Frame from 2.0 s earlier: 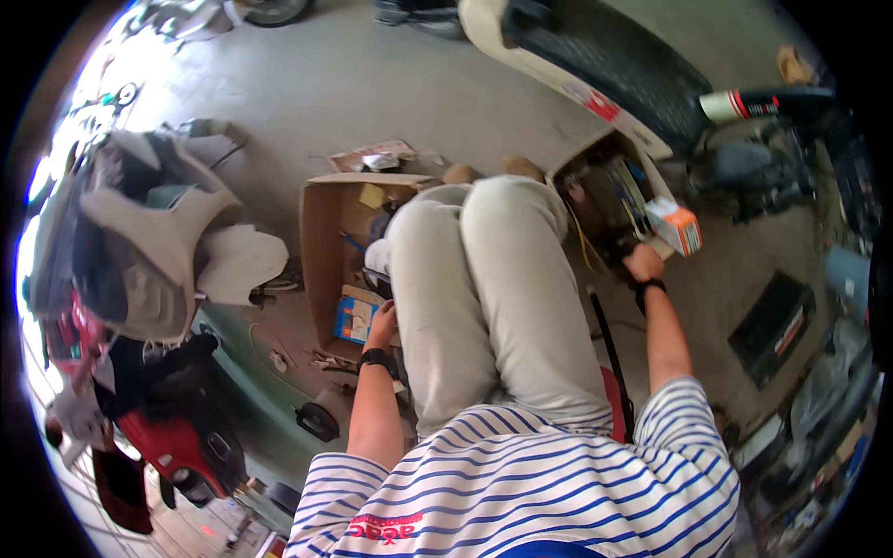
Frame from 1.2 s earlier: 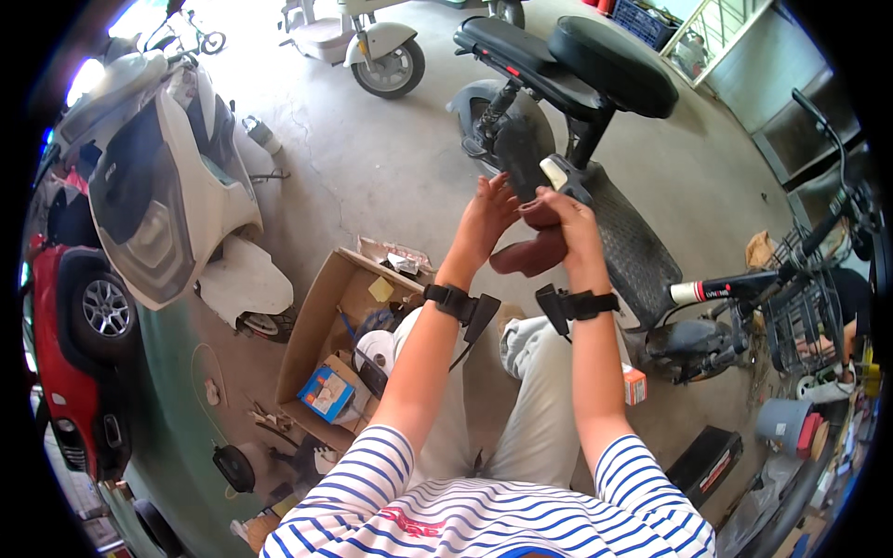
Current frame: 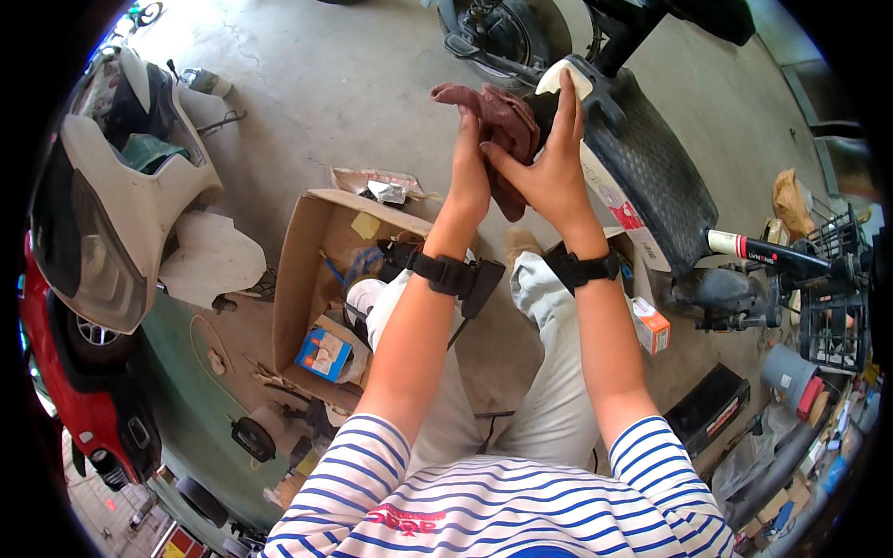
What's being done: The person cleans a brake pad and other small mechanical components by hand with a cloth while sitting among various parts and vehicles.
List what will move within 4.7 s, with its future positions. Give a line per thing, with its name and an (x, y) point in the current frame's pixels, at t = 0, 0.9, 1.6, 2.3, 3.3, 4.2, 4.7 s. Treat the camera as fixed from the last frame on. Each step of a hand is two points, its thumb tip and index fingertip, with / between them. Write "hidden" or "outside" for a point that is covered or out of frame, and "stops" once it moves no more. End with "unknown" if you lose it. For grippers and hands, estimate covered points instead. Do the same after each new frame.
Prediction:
dark brake pad: (541, 112) (496, 132) (493, 113) (496, 136) (504, 162) (511, 142) (501, 149)
maroon cloth: (502, 133) (603, 110) (490, 169) (533, 125) (520, 155) (542, 182) (539, 161)
left hand: (456, 105)/(507, 99) (443, 98)/(487, 119) (437, 105)/(478, 122) (462, 105)/(490, 125) (483, 105)/(500, 149) (494, 119)/(503, 130) (503, 111)/(516, 124)
right hand: (487, 147)/(558, 74) (612, 115)/(628, 90) (501, 170)/(485, 144) (534, 137)/(544, 102) (526, 149)/(526, 124) (533, 128)/(533, 119) (535, 127)/(529, 125)

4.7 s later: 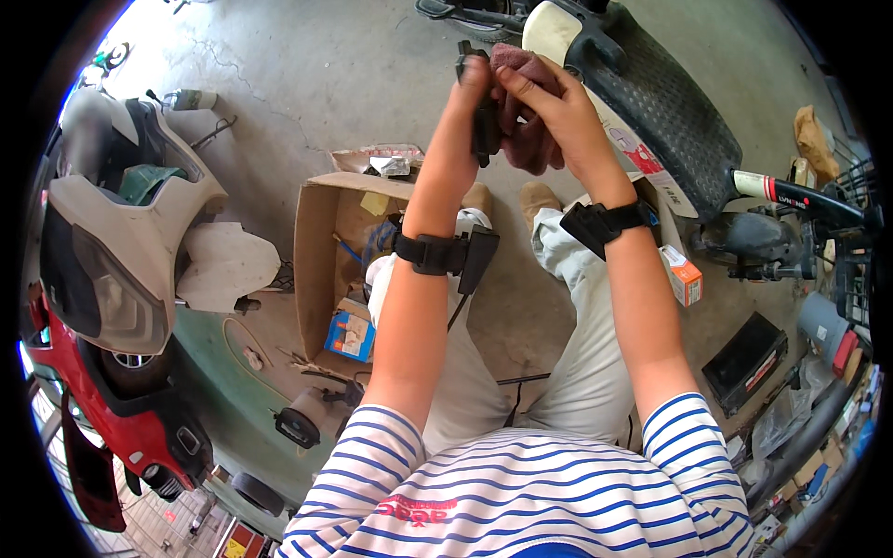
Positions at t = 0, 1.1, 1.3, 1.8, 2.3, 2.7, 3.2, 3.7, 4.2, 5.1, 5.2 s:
dark brake pad: (481, 106) (457, 109) (460, 107) (488, 121) (489, 128) (504, 122) (498, 115) (503, 114) (477, 104) stops
maroon cloth: (525, 112) (493, 127) (493, 123) (530, 110) (518, 99) (520, 84) (512, 84) (519, 81) (499, 98) (541, 84) (543, 75)
left hand: (472, 65)/(495, 76) (415, 76)/(484, 72) (415, 73)/(484, 73) (457, 66)/(506, 90) (469, 71)/(511, 90) (472, 60)/(513, 69) (469, 61)/(508, 67) (468, 62)/(514, 72) (434, 64)/(493, 67) (436, 60)/(513, 64) (434, 61)/(508, 63)
right hand: (511, 75)/(507, 74) (490, 131)/(466, 110) (486, 128)/(468, 109) (503, 85)/(509, 77) (498, 93)/(505, 80) (505, 74)/(515, 66) (497, 77)/(500, 65) (504, 73)/(514, 68) (479, 104)/(486, 97) (562, 43)/(550, 39) (568, 43)/(560, 39)

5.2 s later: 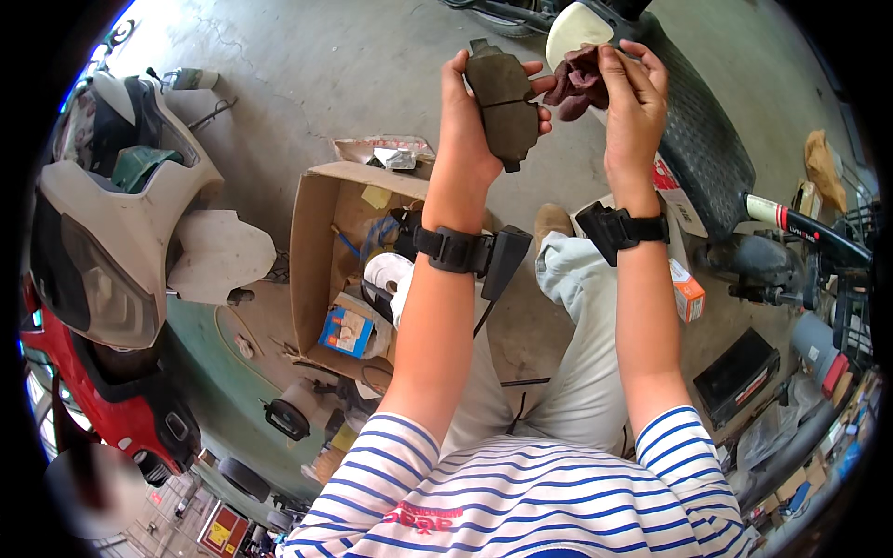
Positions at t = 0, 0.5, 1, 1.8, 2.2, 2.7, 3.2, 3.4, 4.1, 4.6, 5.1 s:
dark brake pad: (502, 105) (505, 106) (511, 112) (478, 95) (489, 96) (493, 99) (508, 94) (511, 89) (504, 98) (498, 100) (514, 107)
maroon cloth: (578, 84) (566, 88) (500, 48) (509, 94) (549, 117) (561, 79) (526, 116) (537, 118) (530, 111) (526, 110) (532, 115)
left hand: (460, 56)/(539, 66) (458, 56)/(534, 70) (464, 52)/(519, 55) (430, 63)/(491, 54) (435, 57)/(486, 40) (436, 59)/(498, 45) (483, 50)/(527, 61) (523, 67)/(536, 69) (509, 60)/(520, 68) (493, 66)/(513, 62) (482, 52)/(541, 90)
right hand: (609, 54)/(599, 47) (596, 52)/(595, 30) (511, 96)/(504, 49) (528, 111)/(510, 98) (571, 87)/(563, 77) (600, 66)/(577, 48) (545, 107)/(507, 91) (557, 95)/(535, 81) (529, 82)/(532, 60) (537, 86)/(531, 64) (523, 90)/(539, 88)

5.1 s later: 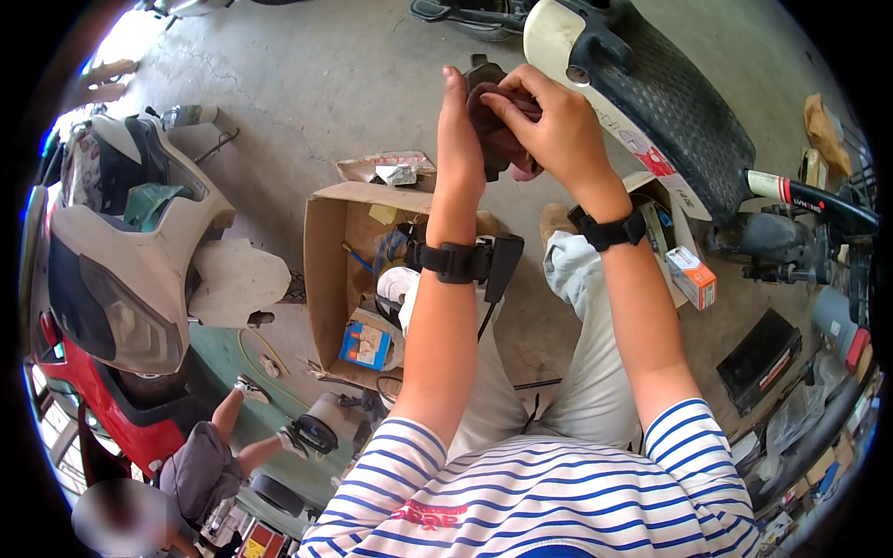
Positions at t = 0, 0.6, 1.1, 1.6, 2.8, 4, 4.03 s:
dark brake pad: (487, 117) (485, 117) (475, 108) (496, 126) (513, 117) (476, 110) (475, 111)
maroon cloth: (505, 123) (502, 129) (495, 139) (526, 106) (526, 110) (510, 117) (510, 116)
left hand: (447, 68)/(512, 95) (442, 72)/(512, 93) (426, 75)/(486, 80) (462, 72)/(516, 77) (484, 79)/(505, 107) (429, 75)/(495, 77) (429, 76)/(494, 76)
right hand: (491, 99)/(508, 95) (499, 104)/(510, 102) (485, 116)/(499, 108) (528, 67)/(531, 58) (525, 79)/(526, 75) (510, 80)/(507, 67) (509, 81)/(506, 68)

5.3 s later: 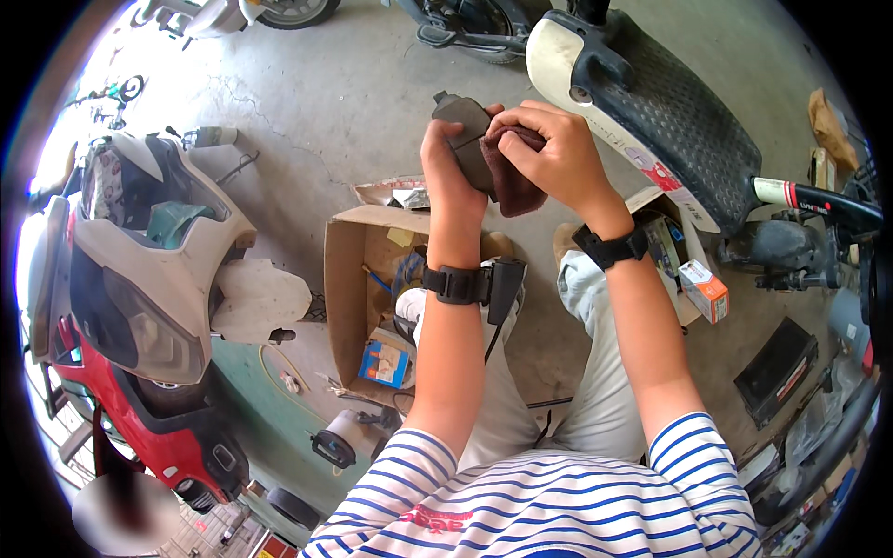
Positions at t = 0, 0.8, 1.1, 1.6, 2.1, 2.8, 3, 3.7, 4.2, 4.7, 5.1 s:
dark brake pad: (469, 139) (472, 138) (477, 137) (455, 137) (457, 133) (471, 134) (453, 140) (481, 121) (465, 146) stops
maroon cloth: (516, 174) (508, 158) (507, 172) (500, 194) (502, 193) (504, 178) (503, 191) (506, 160) (559, 112) (535, 126) (507, 143)
left hand: (452, 120)/(487, 105) (450, 117)/(479, 105) (437, 109)/(489, 110) (401, 123)/(457, 101) (404, 120)/(462, 103) (422, 115)/(480, 104) (397, 131)/(452, 105) (434, 107)/(500, 107) (414, 118)/(475, 111) (422, 113)/(473, 138) (415, 120)/(464, 110)
right hand: (508, 136)/(500, 133) (508, 118)/(501, 107) (497, 142)/(499, 134) (484, 174)/(477, 148) (486, 175)/(466, 150) (489, 150)/(496, 140) (484, 174)/(489, 166) (500, 118)/(514, 111) (593, 68)/(595, 66) (543, 82)/(540, 81) (494, 139)/(485, 122)

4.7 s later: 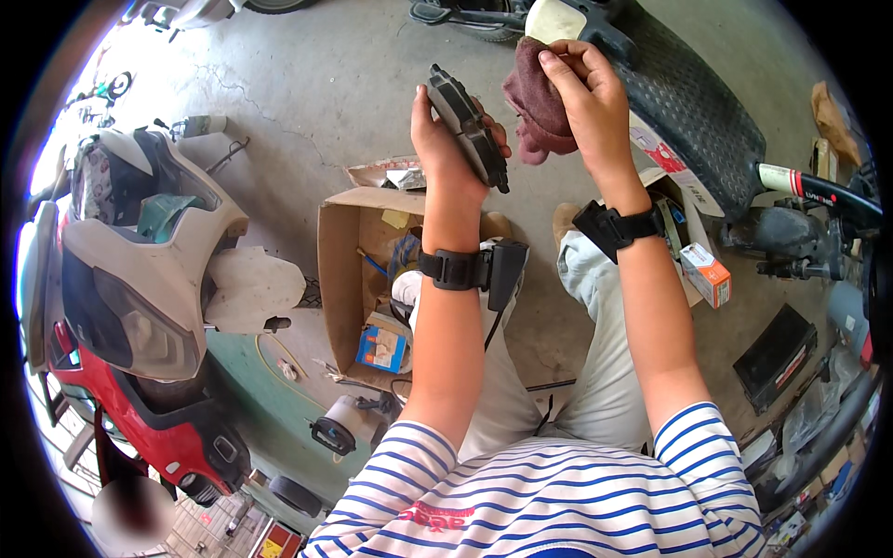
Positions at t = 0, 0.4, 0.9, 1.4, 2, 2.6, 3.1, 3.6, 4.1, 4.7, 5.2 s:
dark brake pad: (467, 127) (467, 128) (462, 126) (459, 124) (473, 124) (474, 125) (461, 123) (455, 125) (441, 126) (464, 125) (491, 123)
maroon cloth: (540, 102) (511, 119) (535, 148) (546, 106) (527, 120) (521, 113) (512, 105) (524, 138) (525, 147) (549, 98) (546, 147)
left hand: (418, 89)/(473, 114) (411, 96)/(463, 86) (404, 94)/(453, 92) (400, 95)/(452, 91) (411, 86)/(478, 81) (413, 85)/(477, 82) (394, 98)/(455, 81) (386, 104)/(445, 88) (389, 115)/(434, 94) (398, 103)/(461, 92) (429, 84)/(501, 88)
right hand: (548, 56)/(545, 55) (496, 114)/(487, 96) (511, 132)/(494, 125) (550, 64)/(527, 65) (502, 120)/(494, 73) (509, 115)/(499, 74) (508, 108)/(488, 89) (509, 124)/(485, 114) (510, 133)/(491, 138) (566, 77)/(536, 56) (508, 101)/(507, 88)

